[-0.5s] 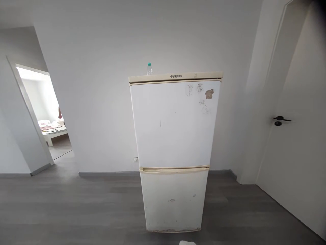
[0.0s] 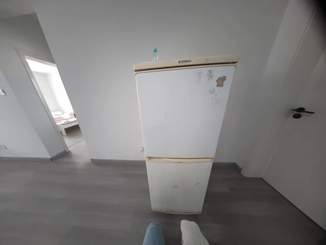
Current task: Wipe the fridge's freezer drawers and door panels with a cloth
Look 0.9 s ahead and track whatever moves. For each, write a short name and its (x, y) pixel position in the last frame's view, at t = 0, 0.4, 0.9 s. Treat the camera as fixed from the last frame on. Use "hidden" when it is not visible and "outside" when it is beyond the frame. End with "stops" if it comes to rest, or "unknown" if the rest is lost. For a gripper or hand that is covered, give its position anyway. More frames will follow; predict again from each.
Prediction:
white cleaning cloth: hidden (193, 231) (187, 225)

